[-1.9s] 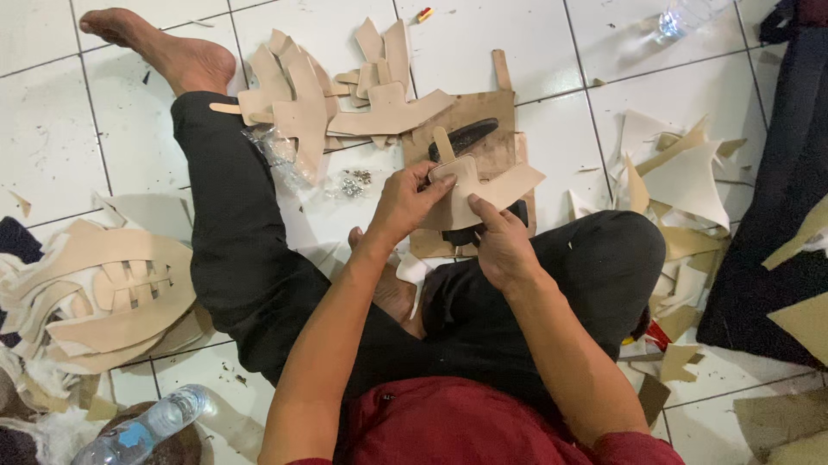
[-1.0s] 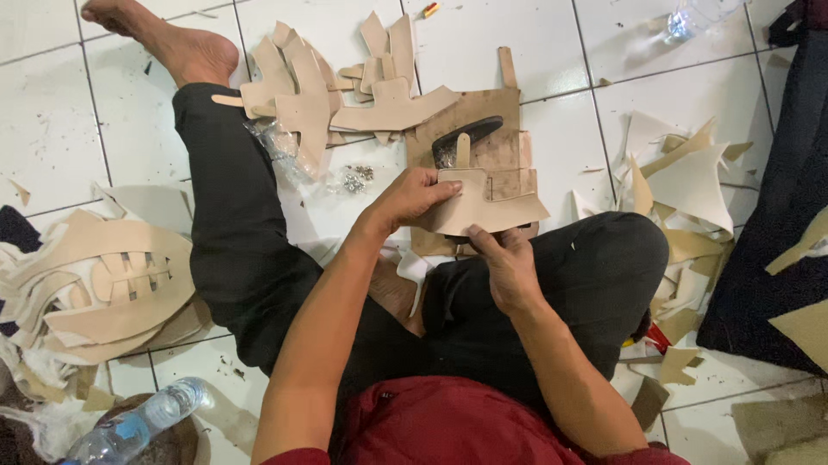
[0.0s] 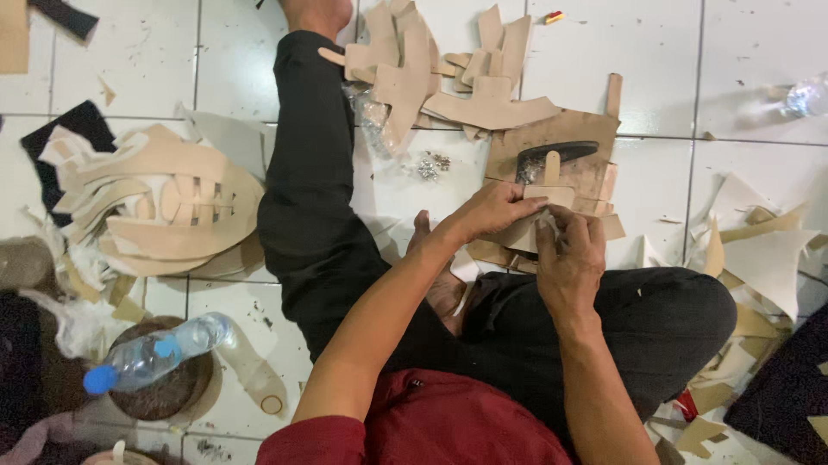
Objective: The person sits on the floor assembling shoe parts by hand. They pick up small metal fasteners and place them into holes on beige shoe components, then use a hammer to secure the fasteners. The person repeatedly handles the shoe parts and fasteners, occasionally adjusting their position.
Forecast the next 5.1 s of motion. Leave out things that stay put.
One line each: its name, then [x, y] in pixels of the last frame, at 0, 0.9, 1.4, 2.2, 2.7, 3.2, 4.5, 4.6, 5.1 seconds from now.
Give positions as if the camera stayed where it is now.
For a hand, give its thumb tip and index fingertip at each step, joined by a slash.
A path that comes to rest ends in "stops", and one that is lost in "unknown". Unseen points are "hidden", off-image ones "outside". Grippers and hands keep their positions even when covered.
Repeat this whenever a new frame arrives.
beige shoe piece with tab: [550, 211] [552, 216] [547, 219] [548, 216] [545, 214] [535, 224] stops
left hand: [542, 212]/[527, 222] [548, 204]/[564, 197] [555, 213]/[561, 201] [556, 217]/[554, 206] [544, 214]/[538, 215] [426, 164]/[428, 159] [433, 183]/[427, 171] [430, 183]/[419, 166] [423, 179]/[419, 179]
right hand: [543, 230]/[554, 219] [569, 220]/[557, 221] [557, 216]/[555, 216] [559, 227]/[567, 219] [547, 231]/[555, 215] stops

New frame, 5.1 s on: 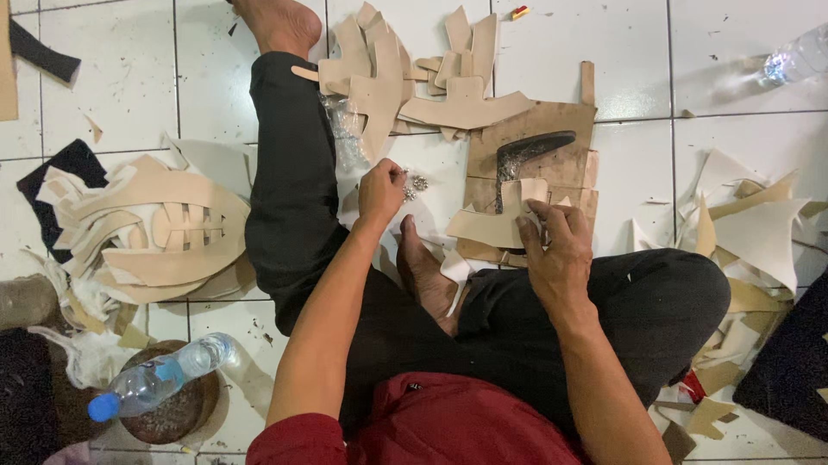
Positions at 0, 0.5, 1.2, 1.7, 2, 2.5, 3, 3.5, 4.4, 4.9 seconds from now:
beige shoe piece with tab: [515, 218] [513, 216] [514, 219] [511, 218] [510, 217] [516, 220] [515, 218] [521, 196] [518, 210] [527, 209]
left hand: [404, 183]/[401, 182] [413, 181]/[405, 184] [392, 164]/[395, 169] [386, 183]/[388, 164] [360, 183]/[361, 177] [401, 204]/[394, 204] [369, 192]/[370, 194] [524, 240]/[527, 226] [534, 262]/[530, 227] [537, 265]/[530, 227]
right hand: [525, 222]/[533, 207] [525, 221]/[534, 206] [524, 221]/[535, 207] [525, 222]/[534, 208] [524, 221]/[533, 206] [524, 223]/[531, 208] [526, 221]/[532, 207] [542, 225]/[529, 207] [387, 193]/[387, 190] [393, 199]/[393, 194]

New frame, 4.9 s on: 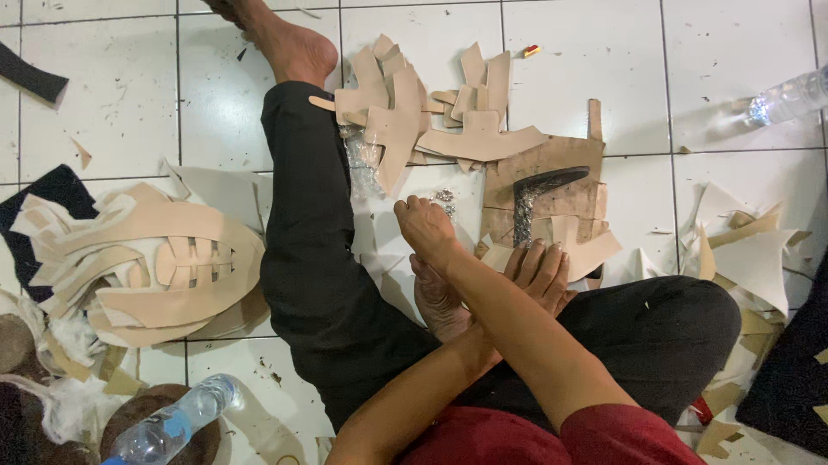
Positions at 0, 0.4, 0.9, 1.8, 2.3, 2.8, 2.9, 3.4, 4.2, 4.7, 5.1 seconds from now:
left hand: [579, 301]/[570, 264] [579, 301]/[570, 262] [576, 296]/[567, 261] [569, 265]/[569, 250] [564, 233]/[556, 221] [566, 236]/[560, 221] stops
right hand: [409, 227]/[409, 222] [412, 224]/[414, 222] [393, 219]/[397, 209] [577, 256]/[569, 253] [582, 255]/[584, 252] [572, 256]/[579, 256] [574, 260]/[579, 259] [577, 245]/[576, 243] [571, 251]/[570, 253] stops

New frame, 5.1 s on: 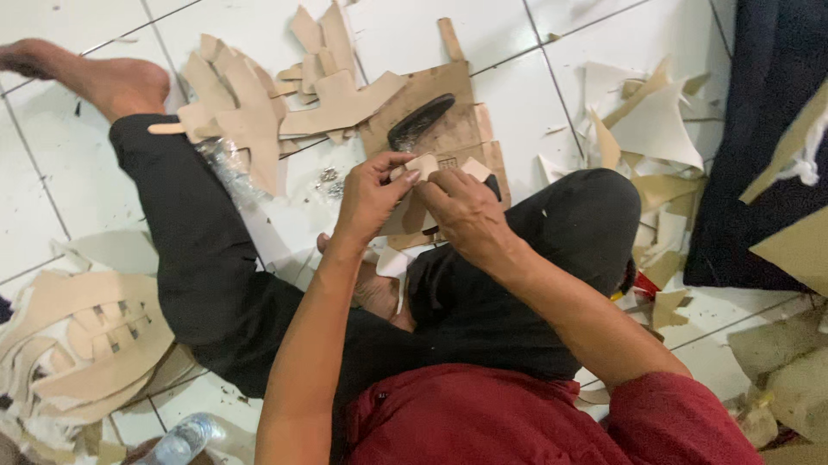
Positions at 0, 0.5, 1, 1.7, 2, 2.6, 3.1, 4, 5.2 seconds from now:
beige shoe piece with tab: [417, 189] [422, 186] [431, 188] [425, 195] [428, 196] [439, 202] [426, 198] [425, 200] [417, 204]
cobbler's hammer: hidden hidden [671, 429] [671, 429] [671, 429] [650, 413] [636, 403] [501, 234] [455, 195]
right hand: [423, 199]/[424, 199] [432, 210]/[427, 202] [445, 210]/[436, 199] [549, 309]/[551, 294] [616, 347]/[628, 338] [645, 429]/[644, 420] [631, 425]/[651, 428] [501, 263]/[511, 246] [457, 223]/[465, 211]

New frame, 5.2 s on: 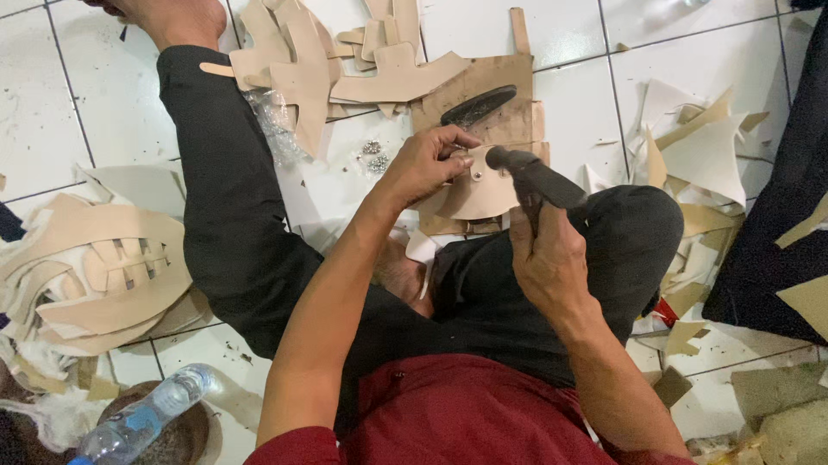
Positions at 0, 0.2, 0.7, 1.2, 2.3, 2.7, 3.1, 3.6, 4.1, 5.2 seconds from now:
beige shoe piece with tab: [477, 191] [475, 191] [479, 190] [480, 186] [486, 220] [481, 230] [519, 223] [573, 74] stops
cobbler's hammer: [533, 187] [523, 192] [543, 212] [609, 139] [556, 150] stops
small metal rivet: [476, 174] [475, 176] [476, 174] [472, 172] [483, 202] [468, 219] [494, 176] [527, 120] [562, 63] [562, 63]
left hand: [470, 167]/[479, 148] [471, 166]/[481, 150] [469, 169]/[478, 153] [467, 165]/[478, 147] [459, 190]/[475, 169] [472, 202]/[474, 196] [423, 201]/[421, 182] [354, 219]/[359, 212] [341, 194]/[335, 190] [359, 173]/[358, 172]
right hand: [524, 216]/[531, 207] [514, 215]/[523, 201] [517, 218]/[528, 221] [597, 164]/[585, 171] [509, 223]/[520, 200] [480, 242]/[494, 216] [520, 230]/[537, 197] [604, 105]/[635, 96] [506, 260]/[502, 259] [387, 186]/[390, 185]

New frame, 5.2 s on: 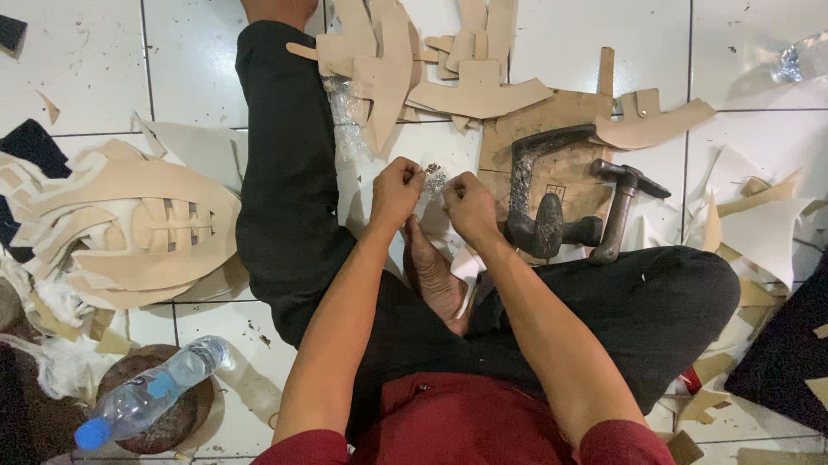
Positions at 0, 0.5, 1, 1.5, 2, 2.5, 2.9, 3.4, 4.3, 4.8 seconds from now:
beige shoe piece with tab: [479, 94] [479, 94] [479, 94] [479, 94] [479, 94] [479, 94] [479, 94] [483, 92] [512, 252] [534, 289]
left hand: [421, 179]/[419, 177] [416, 177]/[417, 175] [435, 189]/[426, 164] [430, 184]/[427, 168] [426, 185]/[426, 176] [428, 182]/[423, 166] [430, 167]/[421, 148] [464, 121]/[461, 84] [508, 314]/[475, 285] [524, 330]/[537, 313]
right hand: [445, 198]/[447, 196] [454, 194]/[456, 187] [452, 192]/[450, 185] [456, 192]/[452, 187] [456, 193]/[452, 187] [457, 190]/[456, 187] [451, 189]/[450, 183] [460, 190]/[466, 189] [531, 283]/[529, 285] [534, 316]/[536, 318]

